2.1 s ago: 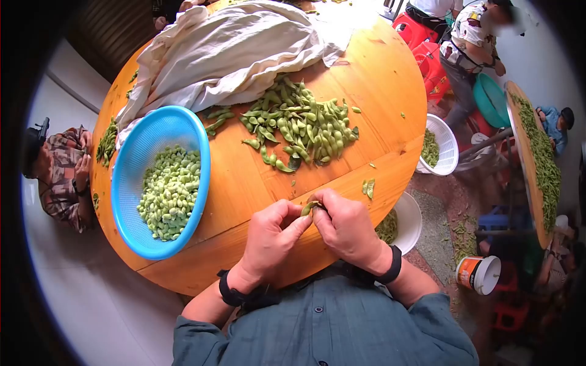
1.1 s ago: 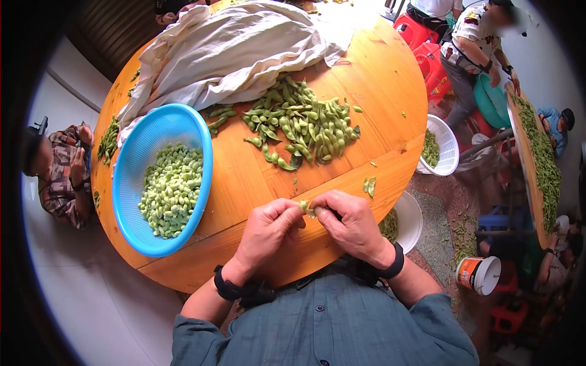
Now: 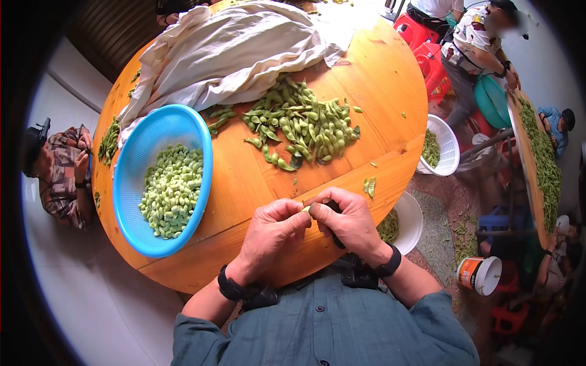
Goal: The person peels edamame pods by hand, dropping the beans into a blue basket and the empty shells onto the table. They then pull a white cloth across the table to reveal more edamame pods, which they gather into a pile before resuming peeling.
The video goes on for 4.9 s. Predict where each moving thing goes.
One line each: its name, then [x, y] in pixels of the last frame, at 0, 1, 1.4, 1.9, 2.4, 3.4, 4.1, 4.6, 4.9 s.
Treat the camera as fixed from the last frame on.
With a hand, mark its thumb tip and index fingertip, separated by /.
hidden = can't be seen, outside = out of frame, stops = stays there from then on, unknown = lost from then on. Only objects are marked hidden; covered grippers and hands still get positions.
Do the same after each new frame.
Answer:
small black-handled knife: [332, 210] [335, 204] [323, 223] [328, 229] [327, 222] [326, 209] stops
green edamame pod: [307, 210] [315, 213] [308, 227] [306, 234] hidden hidden hidden hidden hidden
green edamame pod: [286, 166] [286, 166] [286, 166] [286, 166] [286, 166] [309, 205] [305, 212] [305, 207] [306, 208]
left hand: [305, 214]/[308, 216] [304, 218]/[312, 205] [313, 232]/[308, 192] [315, 244]/[314, 194] [279, 189]/[283, 179] [302, 206]/[302, 202] [298, 213]/[297, 209] [300, 209]/[298, 205] [301, 209]/[303, 206]
right hand: [312, 204]/[308, 207] [322, 203]/[319, 203] [316, 226]/[314, 222] [314, 237]/[308, 229] [351, 204]/[351, 195] [318, 211]/[313, 198] [315, 214]/[310, 209] stops

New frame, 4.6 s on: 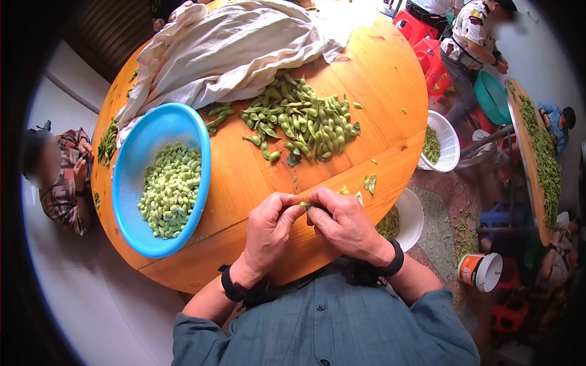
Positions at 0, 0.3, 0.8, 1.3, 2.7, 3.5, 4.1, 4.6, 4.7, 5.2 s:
green edamame pod: [274, 156] [274, 156] [274, 156] [274, 156] [304, 198] [302, 206] [302, 200] [304, 208] stops
left hand: [300, 207]/[298, 203] [300, 207]/[302, 204] [295, 197]/[301, 207] [298, 194]/[304, 206] [300, 197]/[301, 195] [294, 203]/[293, 201] [301, 208]/[293, 205] [298, 209]/[295, 209] [295, 206]/[294, 206] [301, 207]/[301, 204]
right hand: [313, 211]/[308, 205] [314, 210]/[308, 204] [306, 214]/[310, 207] [309, 207]/[313, 202] [316, 201]/[313, 193] [313, 203]/[309, 200] [311, 201]/[309, 193] [313, 206]/[308, 202] [313, 204]/[308, 202] [314, 204]/[313, 200]

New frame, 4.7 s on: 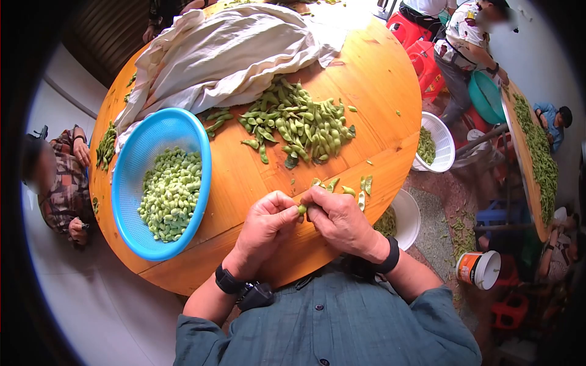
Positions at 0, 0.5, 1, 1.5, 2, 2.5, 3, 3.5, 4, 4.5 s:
small black-handled knife: [320, 205] [324, 207] [329, 211] [329, 214] [325, 204] [329, 203] [328, 209] [323, 214] hidden hidden
bunch of empty pod shells: [348, 189] [348, 189] [348, 189] [348, 189] [348, 189] [348, 189] [348, 189] [348, 189] [319, 186] [345, 192]
left hand: [294, 207]/[293, 207] [299, 209]/[300, 205] [305, 216]/[297, 211] [309, 219]/[299, 216] [308, 218]/[298, 213] [300, 207]/[305, 211] [298, 203]/[302, 210] [302, 207]/[310, 214] [168, 191]/[172, 183] [186, 173]/[188, 156]
right hand: [312, 205]/[306, 203] [312, 205]/[311, 202] [310, 206]/[308, 209] [311, 207]/[310, 211] [314, 205]/[311, 208] [316, 205]/[312, 202] [310, 211]/[309, 203] [313, 214]/[316, 211] [330, 189]/[323, 176] [361, 184]/[361, 167]

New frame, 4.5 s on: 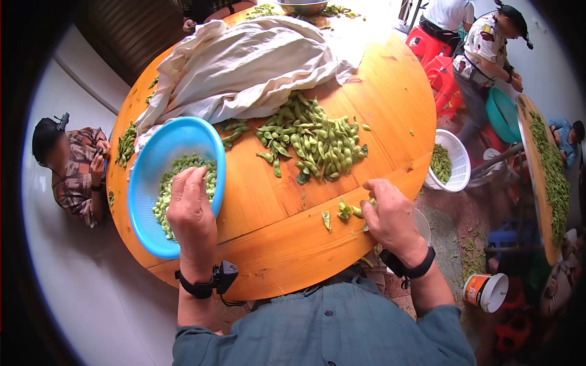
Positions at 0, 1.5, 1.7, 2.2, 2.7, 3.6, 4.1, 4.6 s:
small black-handled knife: hidden [352, 208] [340, 220] [334, 224] hidden hidden [329, 243] [329, 239]
green edamame pod: hidden [305, 190] [314, 208] [315, 218] [316, 221] [302, 222] [309, 221] [308, 219]
bunch of empty pod shells: [350, 211] [363, 213] stops
left hand: [201, 182]/[203, 167] [303, 200]/[307, 195] [308, 216]/[309, 214] [312, 228]/[308, 226] [309, 231]/[307, 229] [296, 216]/[299, 221] [308, 219]/[305, 220] [304, 218]/[304, 217]
right hand: [368, 203]/[369, 187] [352, 211]/[349, 200] [333, 221]/[328, 214] [326, 224]/[320, 221] [323, 224]/[321, 218] [312, 222]/[310, 229] [312, 225]/[309, 235] [315, 226]/[312, 234]

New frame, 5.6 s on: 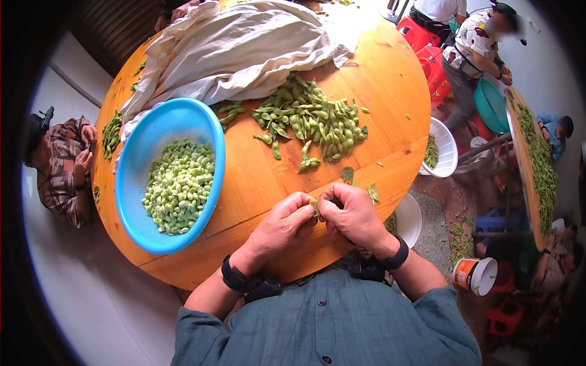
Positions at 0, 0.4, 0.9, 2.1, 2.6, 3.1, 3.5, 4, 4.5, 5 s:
small black-handled knife: [336, 204] [334, 209] [348, 202] [344, 201] [351, 199] [362, 190] [345, 199] hidden hidden hidden
green edamame pod: [314, 208] [312, 211] [323, 210] [323, 206] [328, 200] hidden hidden hidden hidden hidden
green edamame pod: [308, 165] [308, 165] [308, 165] [308, 165] [308, 165] [309, 168] [321, 195] [325, 203] [323, 216] [322, 209]
left hand: [313, 206]/[316, 212] [311, 212]/[317, 210] [318, 202]/[319, 201] [320, 200]/[323, 199] [306, 199]/[313, 191] [306, 171]/[300, 164] [316, 193]/[317, 196] [323, 207]/[318, 205] [319, 213]/[319, 218] [324, 215]/[315, 207]
right hand: [320, 202]/[321, 209] [320, 205]/[325, 206] [330, 203]/[332, 204] [328, 200]/[328, 200] [338, 196]/[338, 195] [361, 193]/[359, 183] [337, 196]/[332, 188] [336, 204]/[335, 198] [333, 215]/[329, 212] [333, 210]/[330, 207]

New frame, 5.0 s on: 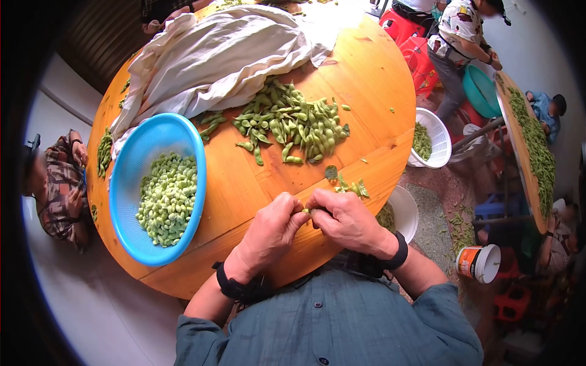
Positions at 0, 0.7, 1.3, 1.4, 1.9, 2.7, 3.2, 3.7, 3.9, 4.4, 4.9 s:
small black-handled knife: hidden [329, 205] [329, 204] [329, 203] [329, 202] [326, 188] hidden hidden hidden hidden hidden
green edamame pod: [293, 160] [293, 160] [293, 160] [293, 160] [293, 160] [299, 181] [303, 197] [303, 204] [308, 207] [302, 210] [293, 208]
left hand: [308, 217]/[298, 210] [293, 202]/[299, 215] [299, 198]/[309, 208] [298, 198]/[309, 208] [302, 206]/[307, 207] [294, 181]/[293, 186] [300, 201]/[295, 201] [296, 201]/[302, 206] [306, 213]/[301, 203] [303, 219]/[297, 215] [284, 198]/[286, 213]
right hand: [316, 212]/[313, 209] [308, 210]/[312, 208] [307, 211]/[311, 206] [308, 210]/[313, 205] [313, 206]/[313, 202] [322, 188]/[316, 177] [309, 200]/[310, 194] [309, 203]/[307, 199] [312, 203]/[310, 202] [310, 209]/[306, 214] [298, 200]/[303, 209]

